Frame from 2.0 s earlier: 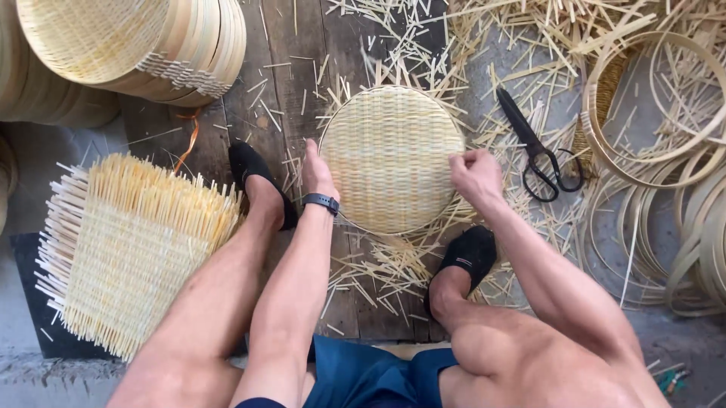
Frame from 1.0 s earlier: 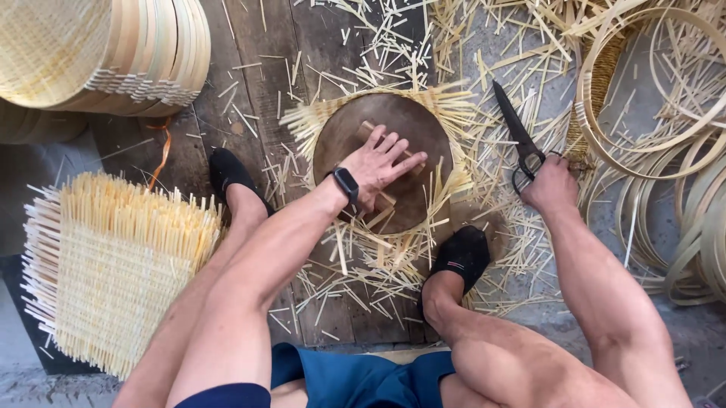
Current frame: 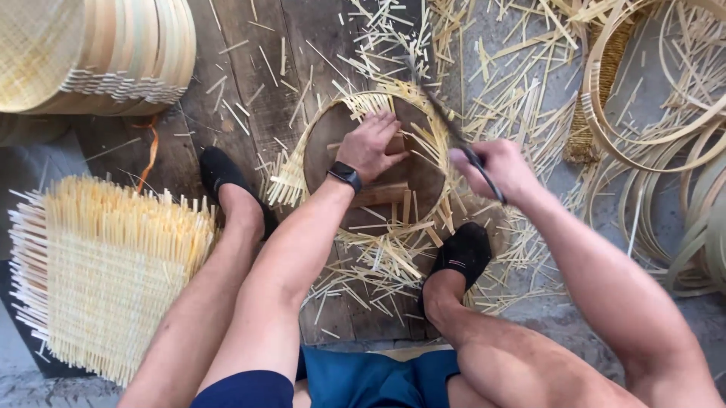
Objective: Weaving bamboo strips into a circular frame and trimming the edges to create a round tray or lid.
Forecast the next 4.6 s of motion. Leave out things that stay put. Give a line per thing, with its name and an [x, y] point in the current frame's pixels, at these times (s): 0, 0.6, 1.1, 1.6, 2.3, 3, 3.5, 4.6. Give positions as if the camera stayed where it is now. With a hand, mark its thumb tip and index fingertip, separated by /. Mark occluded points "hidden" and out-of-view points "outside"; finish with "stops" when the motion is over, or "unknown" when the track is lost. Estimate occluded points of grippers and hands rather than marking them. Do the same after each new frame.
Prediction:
round woven bamboo tray: [374, 162] [367, 156] [381, 157] [387, 158] [390, 164] [384, 170] [383, 174] [376, 175]
dark wooden disc mold with two handles: [374, 163] [367, 157] [381, 157] [387, 159] [390, 164] [384, 170] [383, 174] [376, 175]
large black scissors: [459, 142] [515, 228] [495, 162] [491, 136] [460, 120] [482, 124] [477, 129] [476, 132]
left hand: [405, 155]/[398, 120] [390, 201]/[375, 123] [419, 179]/[362, 120] [417, 187]/[371, 122] [396, 209]/[397, 132] [416, 158]/[344, 133] [421, 186]/[368, 127] [397, 202]/[411, 152]
right hand: [453, 157]/[476, 177] [508, 245]/[536, 246] [510, 189]/[527, 185] [515, 150]/[531, 157] [473, 137]/[507, 110] [508, 135]/[528, 142] [501, 135]/[530, 138] [502, 156]/[505, 141]

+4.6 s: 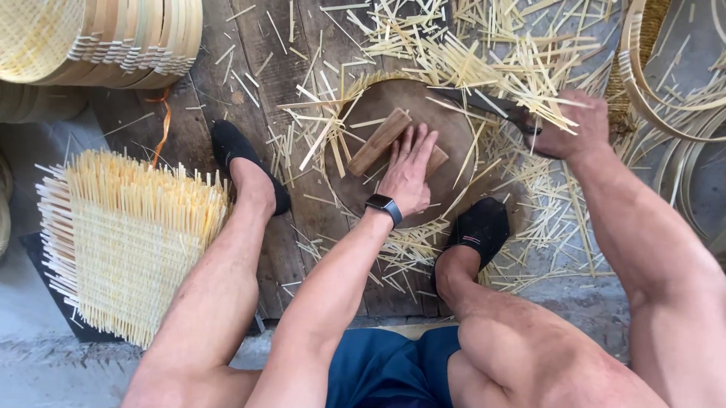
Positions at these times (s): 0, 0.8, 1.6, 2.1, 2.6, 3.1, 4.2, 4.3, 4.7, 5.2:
large black scissors: [505, 109] [471, 100] [488, 102] [472, 97] [478, 101] [569, 70] [567, 87] stops
left hand: [419, 182]/[434, 130] [397, 203]/[430, 175] [436, 157]/[364, 126] [433, 180]/[380, 121] [420, 201]/[397, 128] [399, 123]/[389, 96] [335, 140]/[333, 142] [339, 152]/[335, 149] [324, 141]/[329, 140] [368, 195]/[370, 189]
right hand: [532, 134]/[536, 118] [498, 113]/[522, 99] [507, 126]/[538, 107] [503, 121]/[533, 91] [508, 120]/[529, 85] [555, 107]/[604, 96] [465, 171]/[473, 173] [465, 172]/[473, 175] [476, 165]/[477, 163] [469, 176]/[464, 174]

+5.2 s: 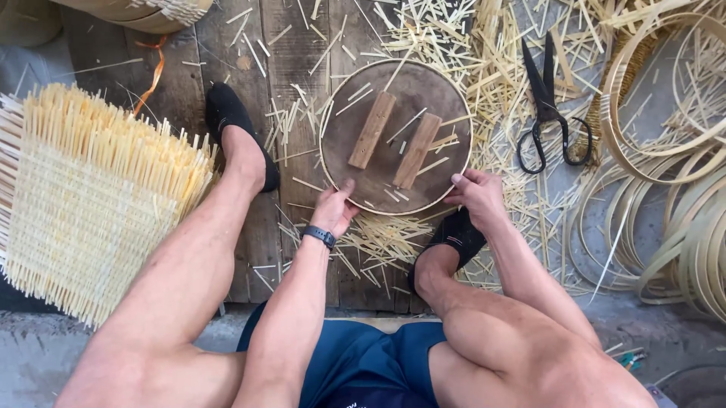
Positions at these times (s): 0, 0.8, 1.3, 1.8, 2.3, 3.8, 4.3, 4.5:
round woven bamboo tray: [396, 137] [443, 99] [452, 107] [312, 69] [396, 90] [400, 103] stops
dark wooden disc mold with two handles: [396, 137] [447, 115] [457, 144] [432, 138] hidden hidden hidden hidden
left hand: [354, 184]/[355, 179] [370, 161]/[367, 110] [411, 113]/[409, 82] [190, 54]/[220, 58] [322, 153]/[332, 139] [386, 202]/[406, 187] stops
right hand: [454, 177]/[449, 175] [456, 123]/[441, 116] [474, 158]/[469, 143] [445, 180]/[438, 164] [435, 206]/[430, 198] [488, 125]/[482, 119] [486, 124]/[481, 114] [484, 124]/[484, 110]

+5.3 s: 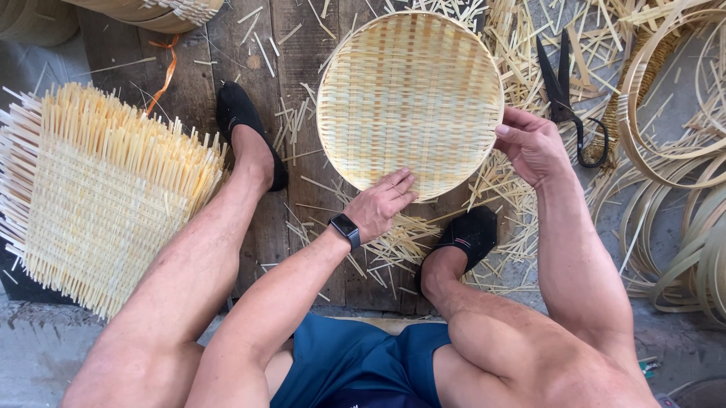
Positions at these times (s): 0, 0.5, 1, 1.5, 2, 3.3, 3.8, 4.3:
round woven bamboo tray: [410, 105] [410, 106] [409, 106] [407, 105] [408, 106] [408, 105] [394, 61] outside
left hand: [393, 201]/[414, 192] [388, 204]/[414, 194] [390, 203]/[413, 194] [389, 201]/[413, 193] [392, 202]/[412, 193] [387, 211]/[411, 188] [351, 168]/[365, 146] outside
right hand: [498, 127]/[492, 107] [499, 125]/[490, 112] [502, 125]/[492, 122] [501, 124]/[494, 117] [501, 127]/[494, 120] [510, 122]/[494, 117] [519, 147]/[502, 147] [515, 165]/[503, 166]

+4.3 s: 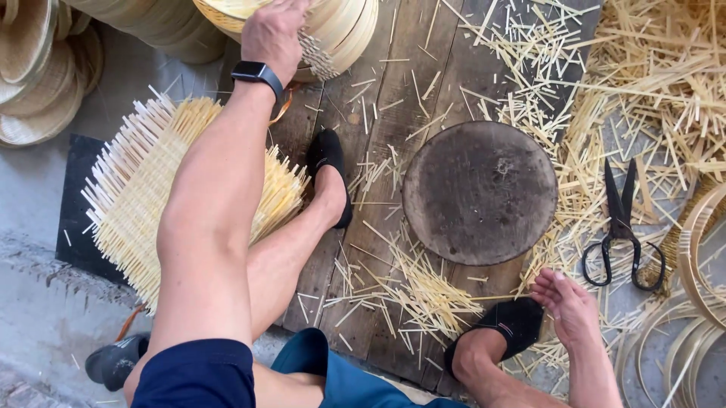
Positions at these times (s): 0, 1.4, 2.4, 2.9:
round woven bamboo tray: [252, 6] [242, 17] stops
square woven bamboo mat: [165, 202] [193, 201] [153, 147] [472, 203]
left hand: [288, 16]/outside [256, 266]/[209, 220] [130, 224]/[135, 197] [443, 286]/[465, 278]
right hand: [558, 275]/[544, 272] [532, 274]/[524, 273] [530, 281]/[523, 279] [579, 239]/[553, 231]

